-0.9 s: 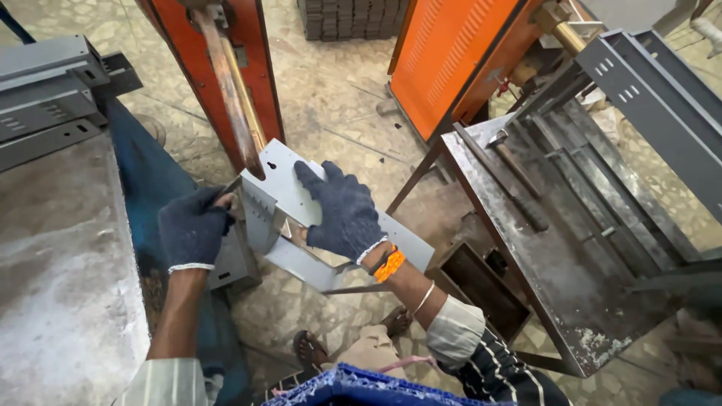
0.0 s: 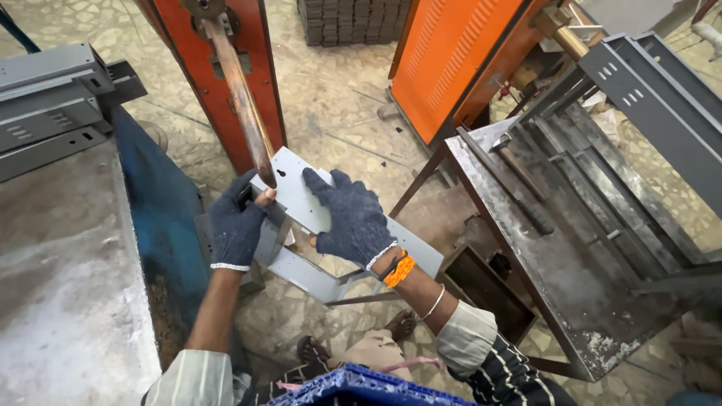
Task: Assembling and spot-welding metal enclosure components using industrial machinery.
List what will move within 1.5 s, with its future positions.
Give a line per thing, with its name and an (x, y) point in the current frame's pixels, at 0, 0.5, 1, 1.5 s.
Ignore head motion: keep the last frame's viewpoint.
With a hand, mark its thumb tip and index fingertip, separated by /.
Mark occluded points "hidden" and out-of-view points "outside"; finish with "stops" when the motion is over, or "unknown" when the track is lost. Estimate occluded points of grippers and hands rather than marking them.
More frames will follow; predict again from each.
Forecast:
left hand: (274, 192)/(262, 175) (275, 189)/(261, 171) (258, 182)/(262, 169) (253, 180)/(249, 169)

